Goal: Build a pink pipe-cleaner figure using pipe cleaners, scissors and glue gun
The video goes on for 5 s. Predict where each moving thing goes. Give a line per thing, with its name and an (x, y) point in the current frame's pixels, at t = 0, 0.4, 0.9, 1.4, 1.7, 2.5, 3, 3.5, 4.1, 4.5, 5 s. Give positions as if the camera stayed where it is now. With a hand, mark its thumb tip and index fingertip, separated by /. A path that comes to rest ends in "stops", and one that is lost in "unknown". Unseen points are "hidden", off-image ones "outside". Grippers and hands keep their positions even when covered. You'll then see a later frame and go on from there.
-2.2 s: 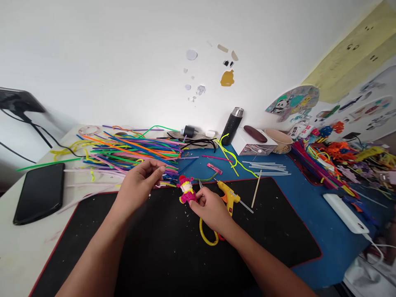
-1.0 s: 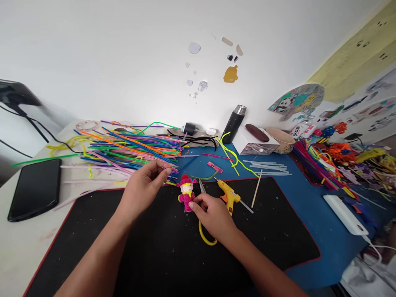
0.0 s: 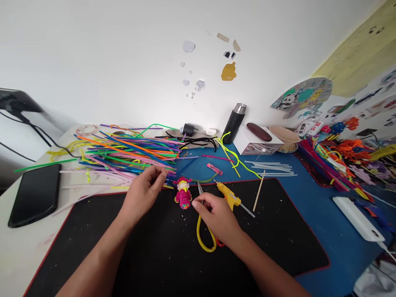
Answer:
short black pipe cleaner: hidden hidden hidden hidden hidden hidden (194, 159) (191, 183) (188, 185) stops
left hand: (168, 172)/(164, 178) (163, 171)/(160, 179) (162, 168)/(157, 183) (168, 171)/(162, 185) (169, 171)/(162, 185) (175, 177)/(168, 190) (171, 174)/(168, 182) (182, 191)/(175, 193) (184, 198)/(175, 199) (184, 200)/(171, 192) (182, 196)/(175, 186)
right hand: (194, 202)/(192, 208) (211, 175)/(211, 182) (212, 145)/(214, 147) (217, 132)/(217, 141) (221, 137)/(222, 146) (204, 147)/(202, 144) (201, 159)/(201, 163) (201, 184)/(200, 189) (199, 186)/(197, 189) (198, 184)/(196, 188) (198, 183)/(195, 187)

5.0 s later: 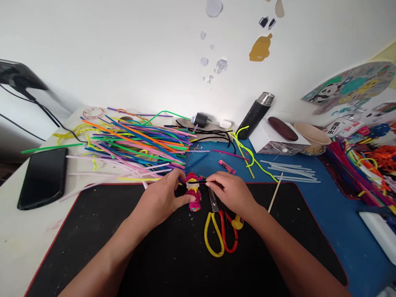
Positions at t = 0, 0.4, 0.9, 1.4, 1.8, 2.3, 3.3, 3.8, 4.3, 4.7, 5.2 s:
right hand: (208, 181)/(205, 185) (207, 181)/(204, 183) (205, 180)/(203, 183) (205, 180)/(204, 183) (204, 182)/(203, 184) (201, 179)/(203, 187) (203, 180)/(206, 188) (202, 178)/(199, 178) (202, 181)/(198, 183) (202, 180)/(198, 183) (204, 179)/(200, 180)

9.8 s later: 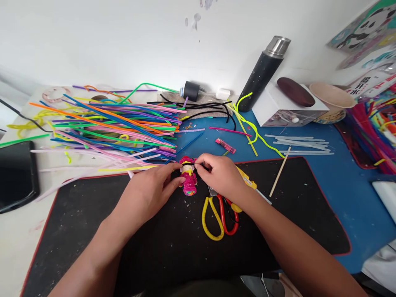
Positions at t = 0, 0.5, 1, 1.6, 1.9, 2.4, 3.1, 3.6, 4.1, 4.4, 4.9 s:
short black pipe cleaner: (188, 163) (188, 163) (187, 163) (188, 163) (187, 163) (186, 164) (186, 173) (185, 179) (186, 182) (195, 177) (190, 175)
left hand: (182, 177)/(181, 166) (183, 177)/(181, 167) (182, 177)/(180, 167) (183, 177)/(181, 167) (182, 177)/(181, 167) (180, 174)/(179, 166) (184, 176)/(189, 171) (183, 180)/(188, 180) (183, 182)/(186, 189) (178, 181)/(180, 187) (177, 177)/(179, 182)
right hand: (198, 166)/(197, 170) (196, 164)/(194, 167) (196, 165)/(195, 168) (196, 165)/(196, 168) (196, 165)/(195, 169) (197, 166)/(195, 170) (194, 174)/(191, 180) (192, 179)/(189, 185) (189, 184)/(188, 188) (211, 180)/(208, 183) (228, 216)/(225, 215)

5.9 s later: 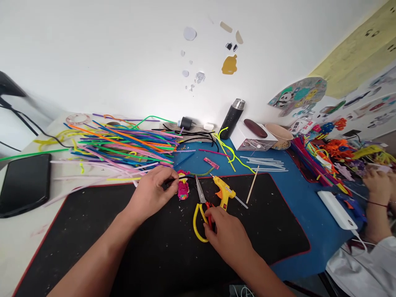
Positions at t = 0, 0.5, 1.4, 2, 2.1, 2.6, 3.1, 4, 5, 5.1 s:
scissors with yellow and red handles: (204, 207) (210, 208) (202, 211) (184, 179) (184, 176) (180, 171) (175, 188) (179, 190) stops
short black pipe cleaner: (185, 177) (185, 177) (181, 172) (157, 153) (156, 152) (146, 147) (148, 149) (163, 156) stops
left hand: (175, 180)/(177, 183) (175, 179)/(177, 183) (173, 176)/(173, 179) (154, 157)/(151, 164) (152, 156)/(150, 163) (145, 152)/(141, 159) (143, 156)/(141, 161) (153, 163)/(156, 166) stops
right hand: (210, 225)/(206, 220) (213, 215)/(213, 214) (196, 240)/(194, 221) (205, 181)/(177, 180) (207, 171)/(174, 179) (200, 170)/(168, 168) (168, 196)/(166, 188) (168, 199)/(166, 188) (169, 194)/(168, 186) (168, 194)/(166, 187)

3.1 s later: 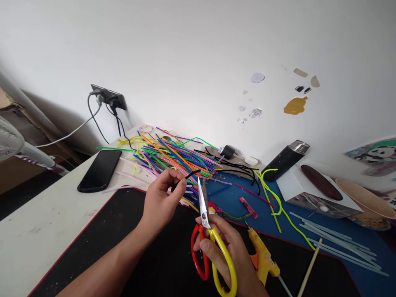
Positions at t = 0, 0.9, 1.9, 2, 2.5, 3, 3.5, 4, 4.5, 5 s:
scissors with yellow and red handles: (207, 230) (209, 233) (212, 231) (211, 230) (209, 228) (211, 232) (212, 232) (232, 229) (269, 217) (262, 220)
short black pipe cleaner: (192, 173) (203, 186) (205, 188) (204, 188) (203, 187) (205, 190) (204, 191) (198, 190) (197, 184) (205, 193)
left hand: (186, 180)/(183, 183) (193, 190)/(194, 194) (194, 190)/(196, 194) (194, 189)/(196, 194) (193, 189)/(194, 194) (195, 191)/(196, 195) (196, 192)/(196, 196) (194, 190)/(194, 193) (199, 183)/(196, 187) (207, 192)/(200, 193)
right hand: (200, 239)/(196, 222) (196, 239)/(195, 221) (198, 233)/(196, 219) (197, 232)/(195, 218) (194, 229)/(193, 221) (197, 231)/(195, 227) (197, 230)/(194, 229) (226, 220)/(213, 217) (258, 214)/(260, 217) (263, 224)/(261, 215)

